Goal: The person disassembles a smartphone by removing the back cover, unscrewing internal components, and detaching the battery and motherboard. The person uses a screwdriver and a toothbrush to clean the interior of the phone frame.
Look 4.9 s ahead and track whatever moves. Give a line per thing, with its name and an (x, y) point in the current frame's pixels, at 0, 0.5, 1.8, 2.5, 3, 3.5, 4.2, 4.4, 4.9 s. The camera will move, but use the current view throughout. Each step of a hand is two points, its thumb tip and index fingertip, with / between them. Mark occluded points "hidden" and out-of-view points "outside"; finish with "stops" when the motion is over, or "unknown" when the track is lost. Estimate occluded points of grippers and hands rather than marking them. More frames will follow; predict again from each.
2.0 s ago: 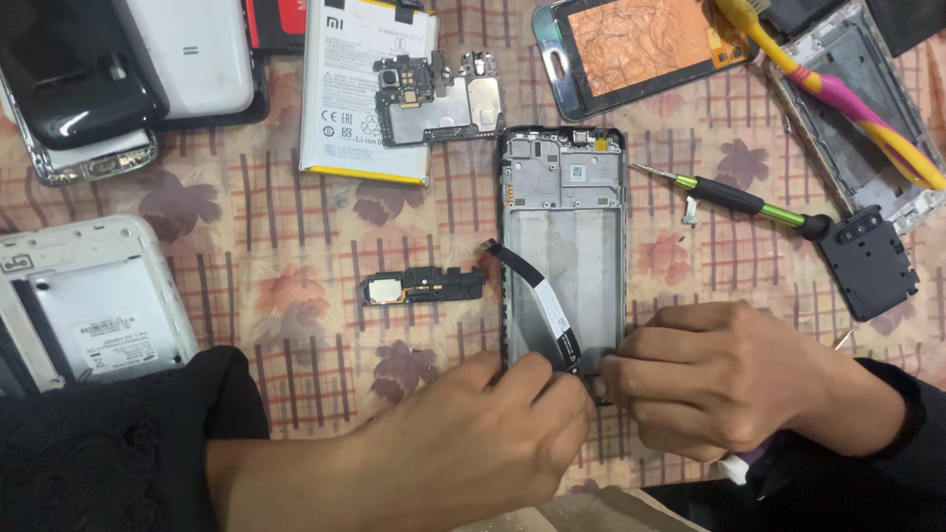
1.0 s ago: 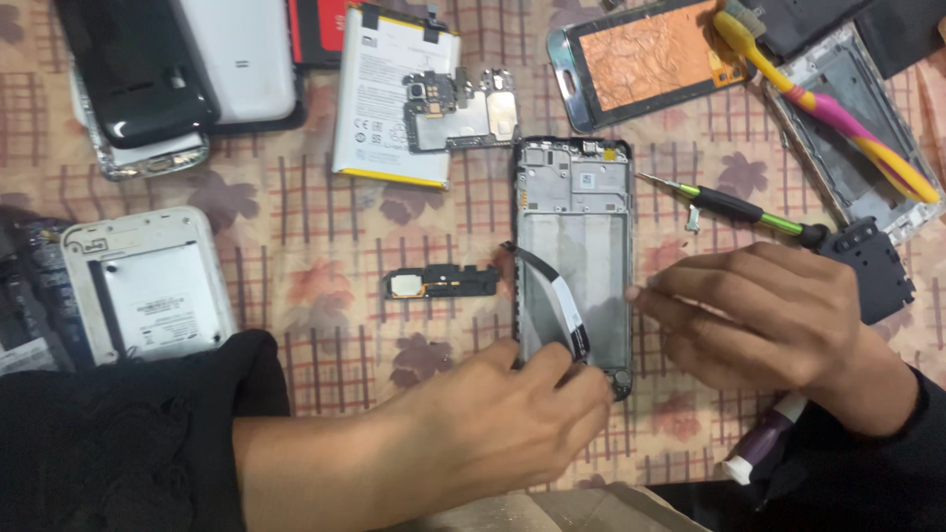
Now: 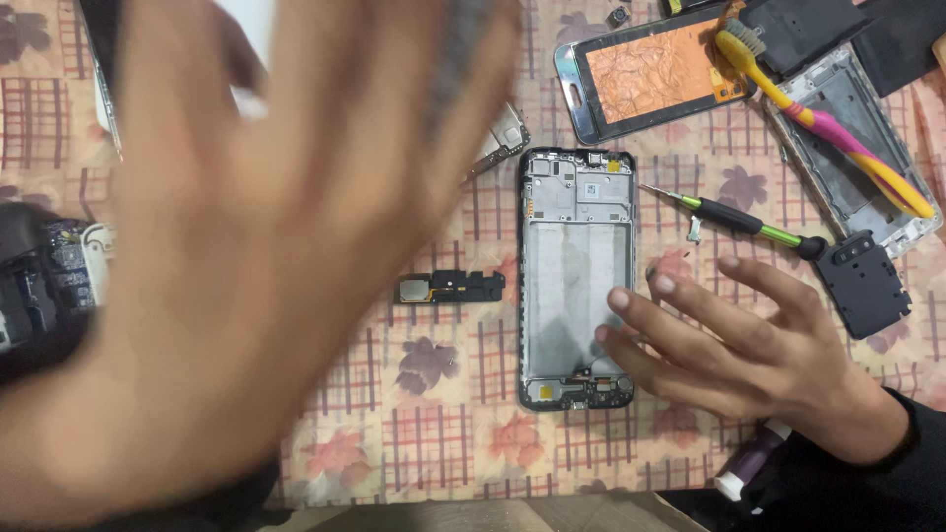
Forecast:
white Mi phone battery: (509, 203) (583, 290) (582, 321) stops
phone motherboard: (500, 137) (500, 137) (568, 192) (607, 202) (603, 197) (617, 205) stops
open smartphone frame: (578, 278) (578, 278) (580, 294) stops
left hand: (325, 115)/(421, 2) (559, 370)/(581, 253) (529, 228)/(580, 136) (574, 203)/(626, 153) (578, 182)/(646, 135) (547, 202)/(613, 171) (538, 245)/(582, 213) (540, 246)/(581, 215) (551, 246)/(565, 239)
right hand: (628, 336)/(608, 333) (628, 381)/(604, 376) (616, 321)/(632, 239) (622, 310)/(634, 232) (625, 307)/(632, 251) (627, 302)/(633, 232) (651, 281)/(622, 230) (660, 278)/(625, 235) (660, 287)/(632, 236)

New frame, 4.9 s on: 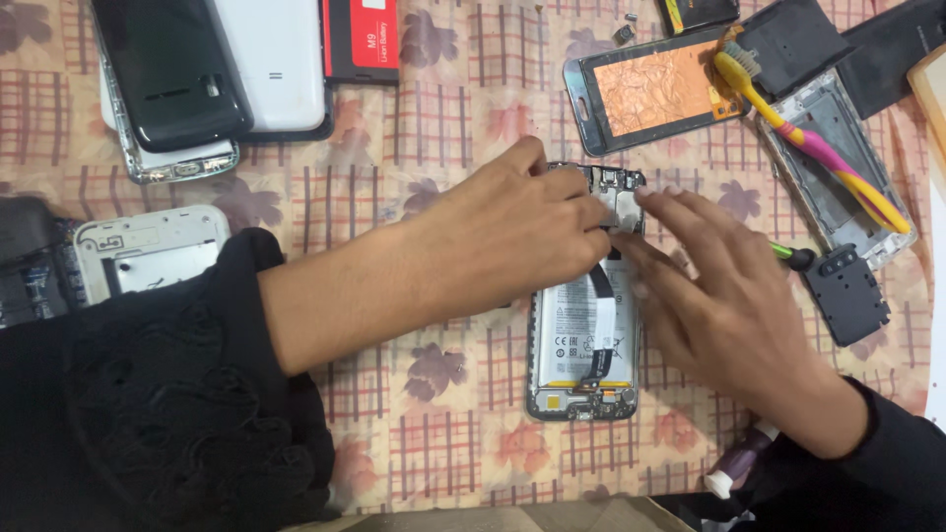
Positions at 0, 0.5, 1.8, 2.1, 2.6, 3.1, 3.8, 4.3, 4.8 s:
black and white flex cable: (605, 316) (592, 316) (587, 309) (588, 312) (588, 312) (588, 312) (588, 315) (593, 314) (587, 298)
left hand: (552, 247)/(567, 241) (561, 234)/(562, 237) (546, 229)/(561, 224) (534, 270)/(587, 230) (548, 240)/(586, 226) (551, 237)/(572, 226) (562, 244)/(553, 231) (540, 246)/(531, 233) (467, 263)/(462, 250)
right hand: (658, 288)/(631, 238) (634, 323)/(605, 283) (623, 328)/(597, 272) (622, 330)/(599, 276) (628, 325)/(602, 275) (627, 324)/(601, 276) (635, 330)/(603, 276) (635, 329)/(610, 274) (656, 325)/(634, 281)

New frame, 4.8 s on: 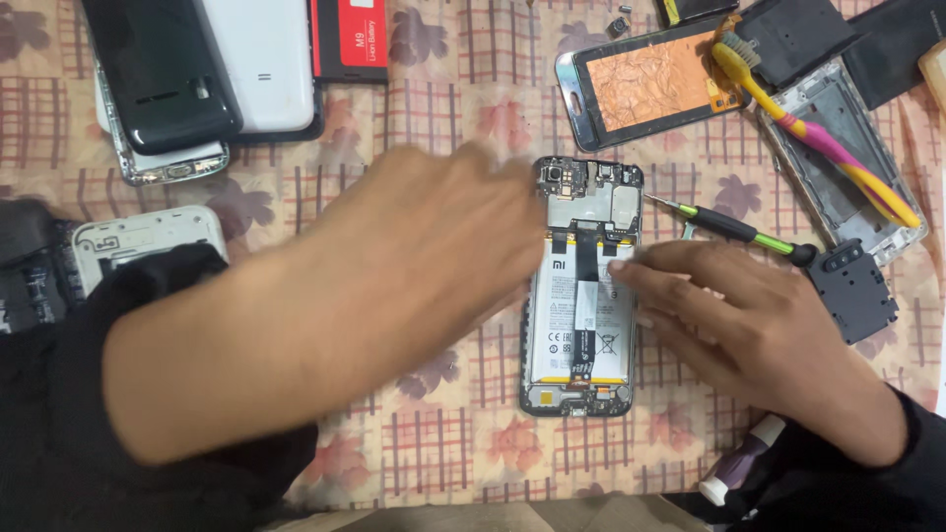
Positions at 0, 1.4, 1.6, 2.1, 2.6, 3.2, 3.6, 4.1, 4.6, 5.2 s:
black loudspeaker module: hidden (569, 300) (626, 392) (614, 384) (608, 384) (608, 383) (607, 385) (553, 373) stops
purple and white screwdriver: (741, 460) (705, 414) (808, 345) (803, 333) (792, 364) (815, 397) (804, 393) (809, 430) (817, 429) (810, 443)
left hand: (461, 261)/(456, 247) (532, 311)/(571, 268) (512, 414)/(573, 394) (523, 415)/(539, 394) (536, 421)/(522, 409) (550, 421)/(536, 409) (527, 410)/(557, 396) (415, 406)/(440, 391) (386, 409)/(431, 368) (495, 379)/(549, 348)
right hand: (654, 323)/(632, 278) (731, 422)/(713, 384) (803, 365)/(799, 353) (814, 358)/(859, 313) (830, 380)/(824, 336) (822, 427)/(814, 364) (881, 403)/(808, 369) (821, 464)/(830, 394) (843, 407)/(769, 397) (802, 409)/(750, 423)

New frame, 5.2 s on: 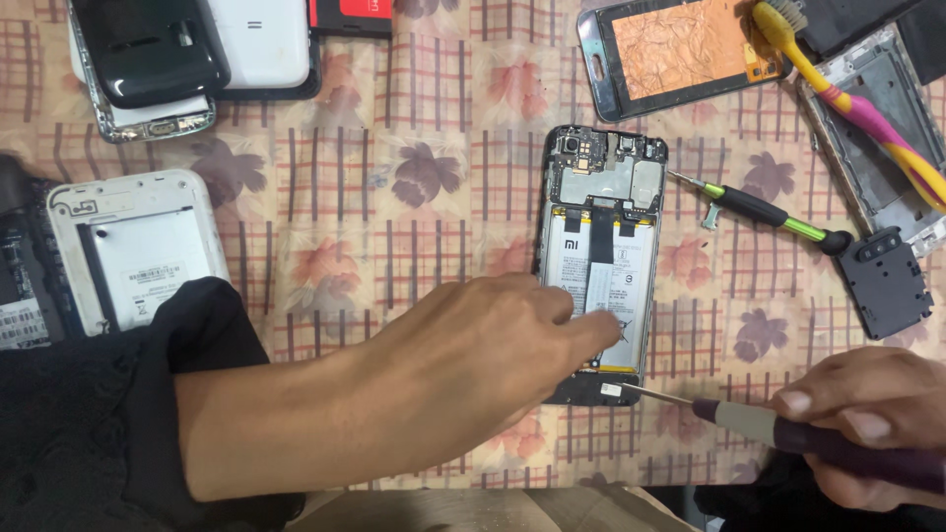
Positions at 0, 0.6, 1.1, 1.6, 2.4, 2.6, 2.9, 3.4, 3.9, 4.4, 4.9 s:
purple and white screwdriver: (828, 443) (766, 434) (763, 434) (761, 441) (681, 449) (700, 434) (699, 434) (692, 492) (701, 441) (716, 462) (707, 467)
left hand: (510, 367)/(569, 337) (516, 465)/(491, 435) (538, 467)/(547, 405) (541, 469)/(548, 407) (542, 464)/(534, 417) (538, 480)/(509, 450) (544, 474)/(524, 434) (539, 484)/(501, 454) (537, 469)/(505, 430) (539, 479)/(499, 452) (550, 481)/(514, 445)
right hand: (819, 406)/(761, 415) (887, 437)/(765, 402) (885, 451)/(760, 408) (880, 447)/(760, 407) (680, 468)/(654, 425) (729, 460)/(668, 432) (765, 473)/(666, 430) (847, 513)/(676, 454) (762, 480)/(705, 463) (767, 501)/(683, 470) (697, 463)/(671, 430)

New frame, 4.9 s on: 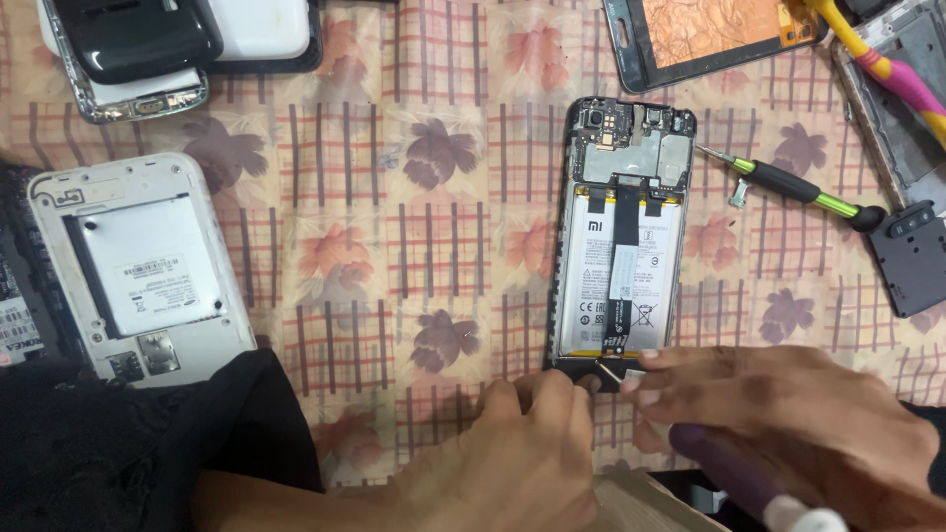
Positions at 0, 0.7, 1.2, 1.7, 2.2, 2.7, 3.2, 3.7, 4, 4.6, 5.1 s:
purple and white screwdriver: (727, 464) (884, 390) (844, 449) (826, 480) (821, 483) (793, 508) (817, 505) (825, 486) (825, 494) (802, 475) (801, 485)
left hand: (559, 474)/(522, 437) (548, 353)/(626, 324) (560, 370)/(634, 348) (579, 416)/(649, 369) (583, 415)/(646, 376) (590, 405)/(644, 370) (586, 405)/(671, 329) (533, 403)/(548, 379) (545, 402)/(553, 388) (620, 394)/(618, 389) (633, 408)/(627, 385)
right hand: (717, 460)/(688, 424) (805, 398)/(832, 347) (780, 461)/(796, 404) (719, 488)/(772, 423) (715, 483)/(775, 426) (762, 486)/(748, 470) (723, 475)/(744, 456) (716, 434)/(744, 426) (720, 463)/(740, 442) (778, 480)/(839, 461) (786, 493)/(851, 482)

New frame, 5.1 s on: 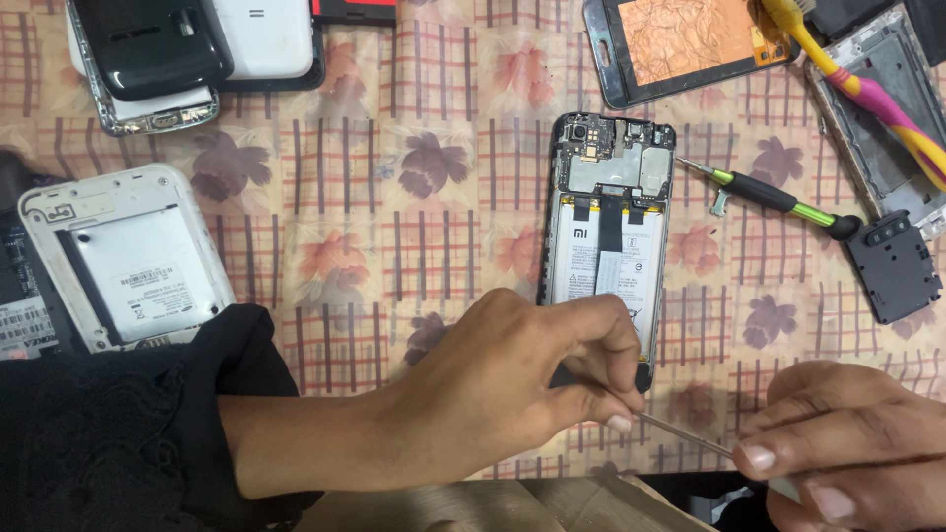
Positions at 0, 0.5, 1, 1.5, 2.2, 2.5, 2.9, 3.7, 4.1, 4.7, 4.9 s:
purple and white screwdriver: (791, 489) (797, 500) (827, 504) (820, 490) (808, 491) (808, 492) (789, 461) (685, 466) stops
left hand: (622, 410)/(616, 387) (628, 411)/(620, 393) (641, 432)/(650, 375) (599, 392)/(620, 375) (616, 421)/(627, 383) (558, 353)/(631, 347) (518, 337)/(600, 288) (620, 428)/(663, 392) (611, 426)/(668, 384) (616, 432)/(673, 378) (609, 437)/(678, 381)
right hand: (777, 497)/(838, 485) (772, 490)/(829, 485) (819, 506)/(847, 497) (799, 486)/(852, 485) (796, 507)/(824, 491) (790, 502)/(820, 485) (768, 464)/(825, 463) (743, 517)/(762, 516) (766, 528)/(782, 522) outside/(790, 528) (758, 524)/(787, 530)

